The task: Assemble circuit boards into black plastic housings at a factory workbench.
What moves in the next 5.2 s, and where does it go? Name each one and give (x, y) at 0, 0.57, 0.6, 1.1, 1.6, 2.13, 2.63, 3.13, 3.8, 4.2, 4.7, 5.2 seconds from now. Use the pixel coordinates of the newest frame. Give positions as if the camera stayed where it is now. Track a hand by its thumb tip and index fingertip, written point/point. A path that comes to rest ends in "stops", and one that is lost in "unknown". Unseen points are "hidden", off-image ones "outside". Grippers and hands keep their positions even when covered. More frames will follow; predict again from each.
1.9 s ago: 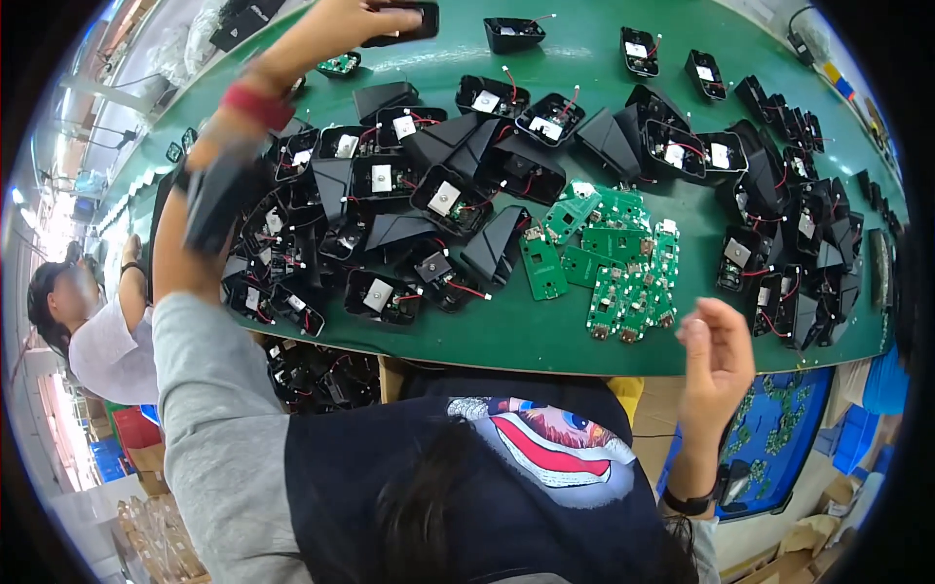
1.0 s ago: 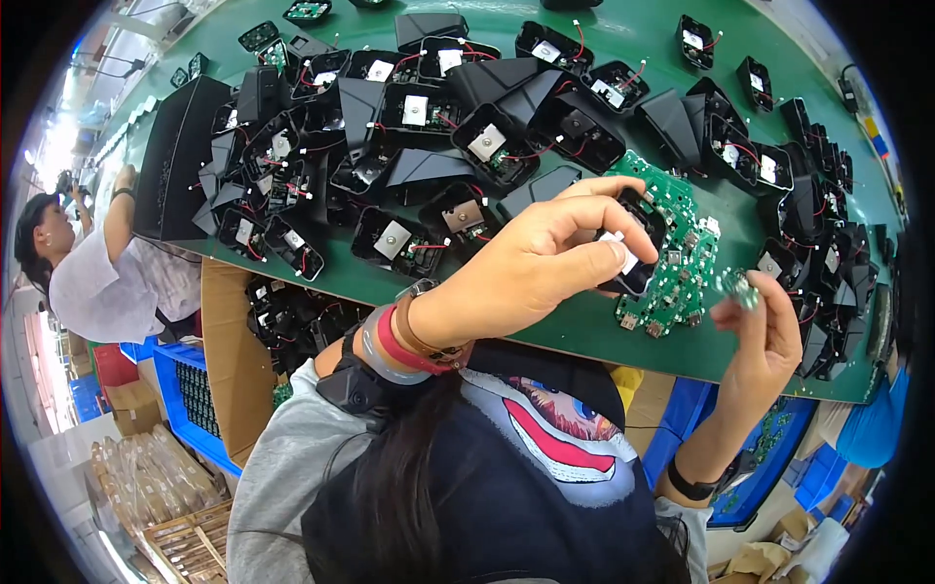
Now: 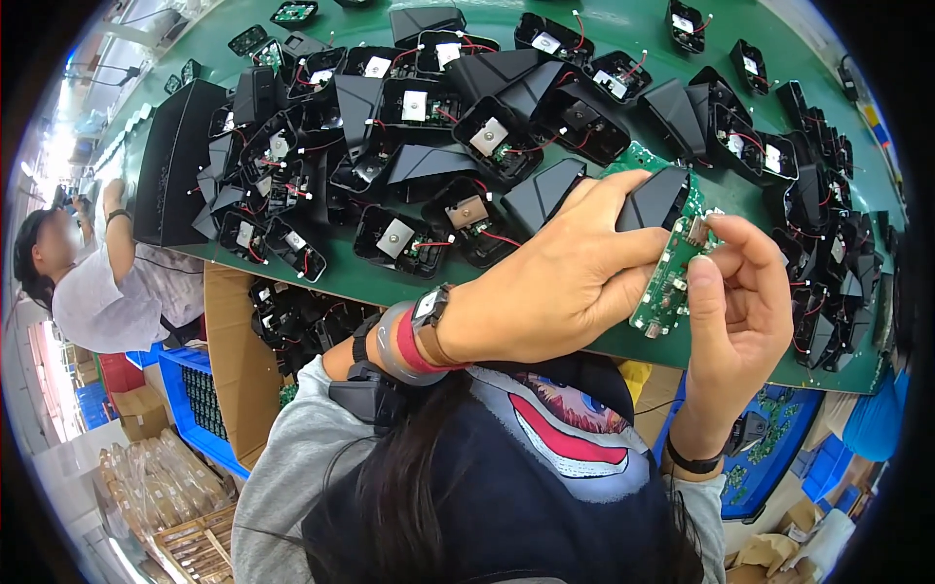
black plastic housing: (653, 204) (658, 186) (659, 186) (668, 223) (668, 240) (662, 233) (666, 254) (658, 239) (639, 278) (646, 294) (646, 295) (660, 269)
green circuit board: (673, 274) (657, 268) (657, 268) (676, 255) (754, 296) (673, 275) (748, 297) (671, 295) (665, 254) (655, 246) (676, 264) (689, 257)
left hand: (649, 280)/(670, 258) (659, 237)/(658, 232) (663, 238)/(663, 233) (650, 277)/(682, 209) (664, 261)/(674, 252) (655, 270)/(656, 263) (643, 317)/(671, 276) (655, 286)/(660, 265) (653, 310)/(675, 243) (653, 248)/(636, 276) (668, 295)/(684, 281) (668, 294)/(677, 265)
right hand: (693, 265)/(711, 218) (677, 268)/(709, 225) (678, 268)/(713, 227) (698, 250)/(717, 237) (776, 290)/(776, 275) (704, 269)/(714, 253) (762, 282)/(750, 263) (706, 278)/(713, 262) (688, 250)/(693, 239) (683, 268)/(689, 260) (693, 281)/(703, 266) (702, 299)/(715, 276)

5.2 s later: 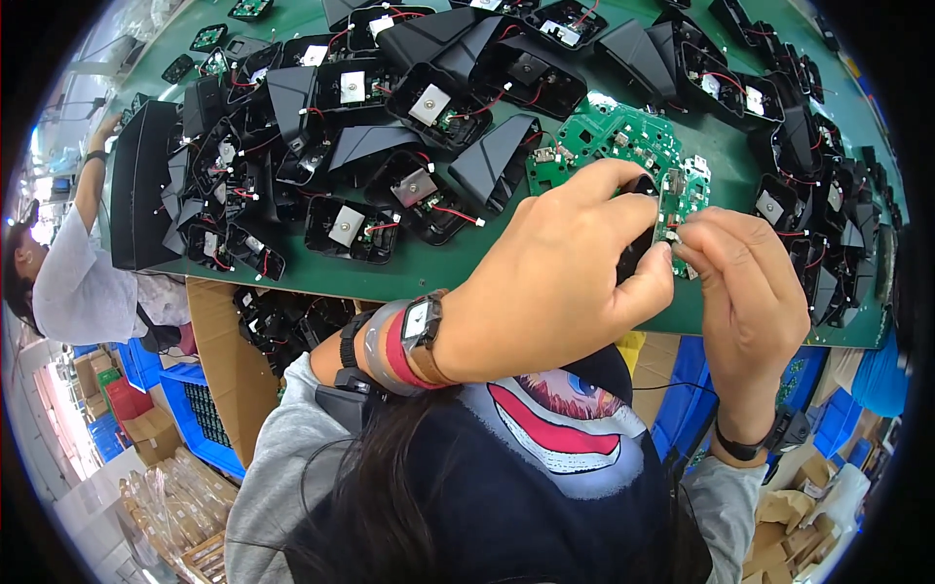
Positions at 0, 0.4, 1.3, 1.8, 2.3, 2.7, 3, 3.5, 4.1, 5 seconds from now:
black plastic housing: (637, 226) (636, 225) (633, 239) (635, 251) (616, 251) (608, 271) (609, 244) (625, 226) (616, 198) (296, 3)
green circuit board: (671, 212) (664, 214) (671, 216) (667, 233) (658, 230) (669, 253) (678, 225) (640, 225) (618, 198) outside
left hand: (648, 254)/(657, 220) (638, 260)/(641, 224) (650, 288)/(639, 233) (647, 302)/(637, 249) (636, 302)/(652, 237) (688, 315)/(677, 284) (667, 284)/(659, 238) (640, 272)/(633, 173) (611, 229)/(629, 130) outside
right hand: (690, 257)/(702, 230) (688, 273)/(688, 229) (710, 244)/(707, 223) (702, 261)/(701, 240) (678, 231)/(679, 177) (702, 184)/(658, 181) (708, 182)/(693, 164) (652, 189)/(656, 165) (631, 237)/(651, 155) (721, 320)/(734, 287)

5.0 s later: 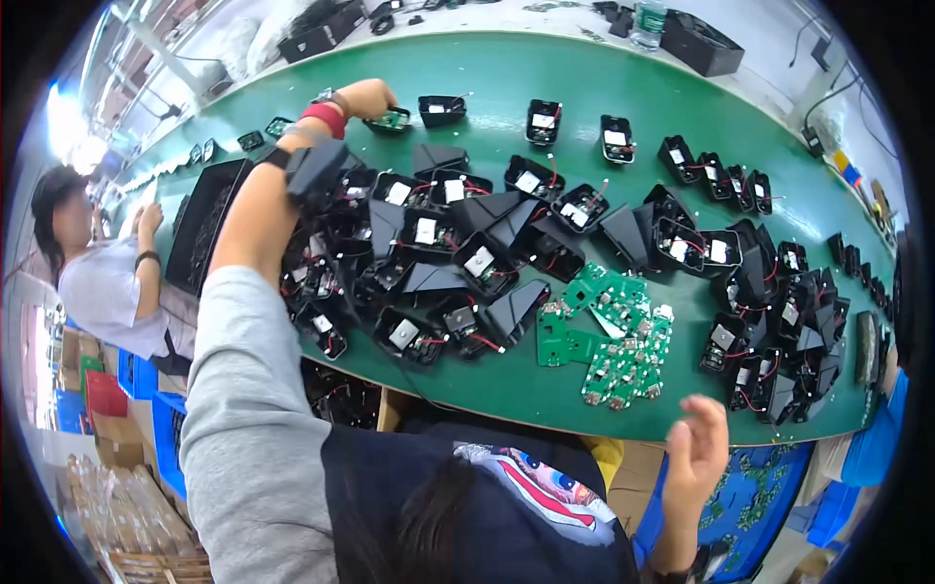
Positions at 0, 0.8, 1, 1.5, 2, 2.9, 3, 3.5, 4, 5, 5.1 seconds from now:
black plastic housing: (387, 121) hidden hidden hidden hidden hidden hidden hidden (359, 137) stops
green circuit board: (389, 118) hidden hidden hidden hidden hidden hidden hidden (359, 134) stops
black plastic housing: (544, 121) (543, 129) (540, 125) (234, 357) hidden hidden hidden hidden hidden hidden hidden
black plastic housing: (618, 139) (618, 139) (618, 139) hidden hidden (595, 140) (588, 141) (495, 72) (575, 375) (590, 371) (594, 377)
green circuit board: (660, 330) (660, 330) (660, 330) (660, 330) (660, 330) (660, 330) (660, 330) (660, 333) (711, 339) (621, 338) (618, 344)
left hand: (381, 107)/(404, 99) (575, 145)/(556, 106) (561, 131)/(546, 98) (239, 367)/(235, 367) (339, 445)/(323, 443) (587, 153)/(605, 139) (586, 158)/(592, 139) (533, 47)/(540, 33) (584, 319)/(615, 315) (600, 378)/(624, 339) (604, 391)/(620, 355)
right hand: (679, 429)/(690, 403) (638, 472)/(611, 444) unknown

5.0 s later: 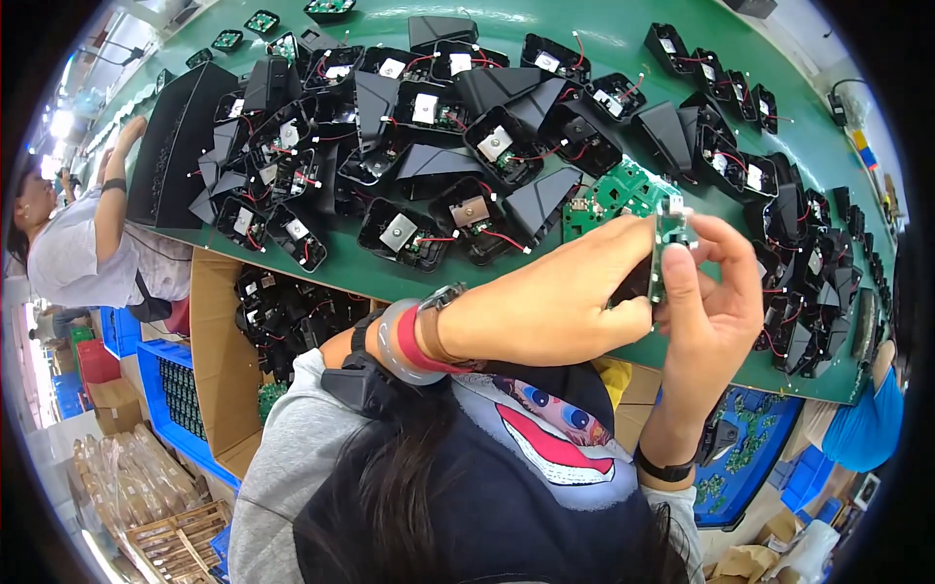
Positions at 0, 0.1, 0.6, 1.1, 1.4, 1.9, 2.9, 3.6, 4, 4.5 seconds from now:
black plastic housing: (637, 285) (641, 292) (658, 309) (665, 314) (668, 311) (664, 250) (656, 313) (645, 276) (638, 265) (647, 267)
green circuit board: (668, 248) (663, 255) (667, 251) (688, 259) (691, 261) (697, 241) (682, 283) (658, 280) (643, 266) (645, 265)
left hand: (643, 293)/(670, 250) (648, 311)/(663, 268) (656, 280)/(679, 244) (661, 292)/(684, 273) (659, 288)/(675, 271) (670, 301)/(673, 241) (651, 317)/(672, 284) (646, 310)/(652, 246) (632, 284)/(651, 211) (631, 281)/(660, 214)
right hand: (673, 254)/(692, 227) (667, 256)/(680, 233) (678, 259)/(692, 248) (685, 288)/(692, 282) (700, 294)/(754, 270) (696, 282)/(728, 253) (688, 292)/(702, 247) (661, 276)/(666, 240) (646, 266)/(654, 231) (639, 262)/(651, 226)

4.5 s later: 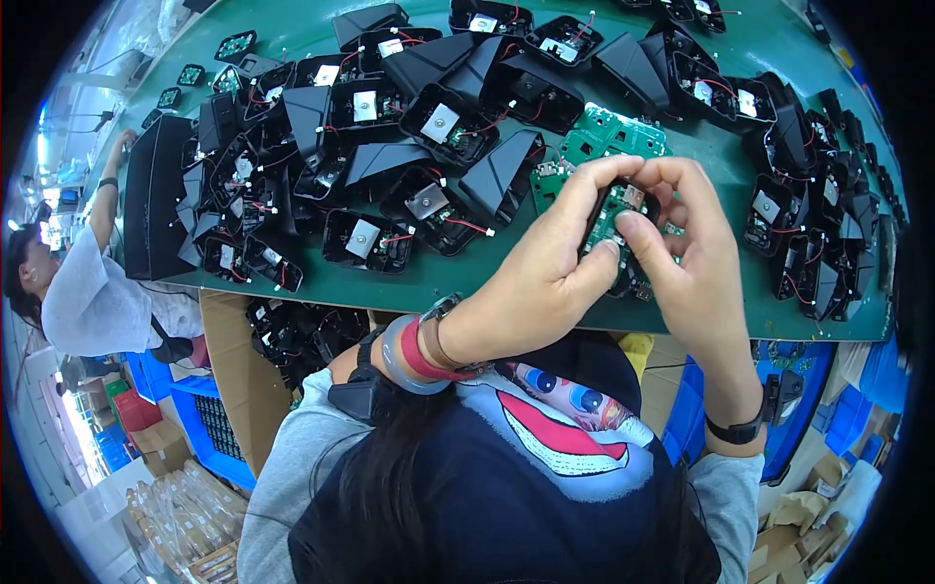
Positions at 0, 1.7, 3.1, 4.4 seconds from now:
black plastic housing: (619, 231) hidden outside outside
green circuit board: (619, 228) hidden outside outside
black plastic housing: outside outside (643, 272) (656, 250)
green circuit board: hidden (646, 257) (697, 216) (653, 204)
left hand: (616, 245)/(636, 161) outside (633, 247)/(657, 215) (639, 244)/(660, 177)
right hand: (625, 220)/(632, 177) (741, 319)/(742, 307) (706, 205)/(719, 154) (676, 254)/(685, 239)

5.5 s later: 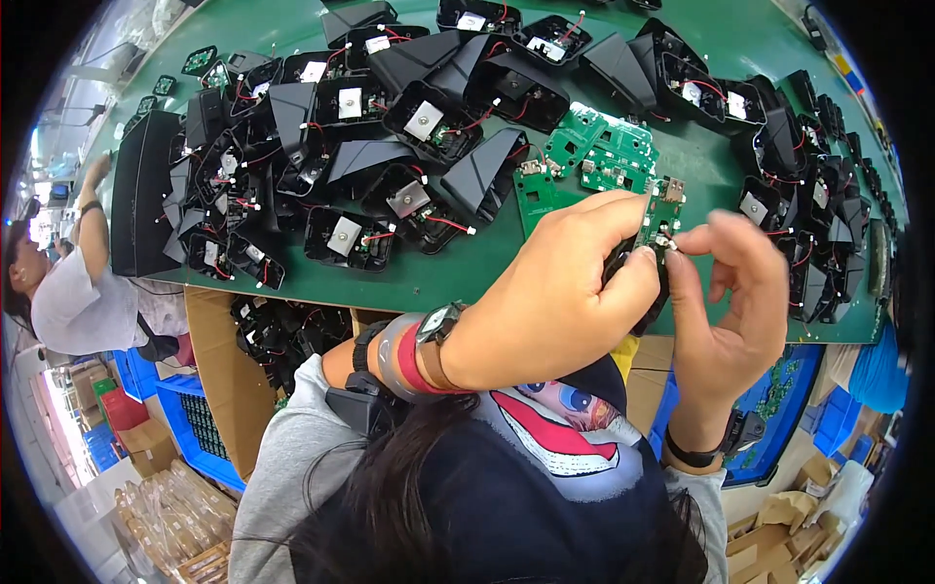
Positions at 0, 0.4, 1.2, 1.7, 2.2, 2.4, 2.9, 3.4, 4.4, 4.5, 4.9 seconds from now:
black plastic housing: (637, 285) (643, 251) (644, 266) (625, 257) (612, 233) (613, 239) (621, 246) (597, 276) hidden hidden hidden
green circuit board: (660, 222) (666, 226) (663, 230) (651, 237) (630, 236) (621, 239) (622, 242) (594, 272) hidden hidden hidden
black plastic housing: outside outside outside outside outside outside outside outside outside outside (428, 20)
left hand: (645, 256)/(662, 238) (638, 270)/(656, 212) (623, 273)/(652, 219) (630, 269)/(646, 230) (641, 300)/(651, 163) (630, 286)/(653, 169) (626, 268)/(649, 174) (584, 301)/(608, 187) outside outside outside
right hand: (671, 258)/(698, 232) (679, 255)/(710, 214) (671, 251)/(694, 170) (681, 226)/(675, 206) (655, 220)/(659, 187) (647, 228)/(651, 195) (636, 262)/(660, 201) (681, 285)/(719, 215) (724, 306)/(728, 291) (716, 293)/(719, 279) (680, 270)/(704, 229)

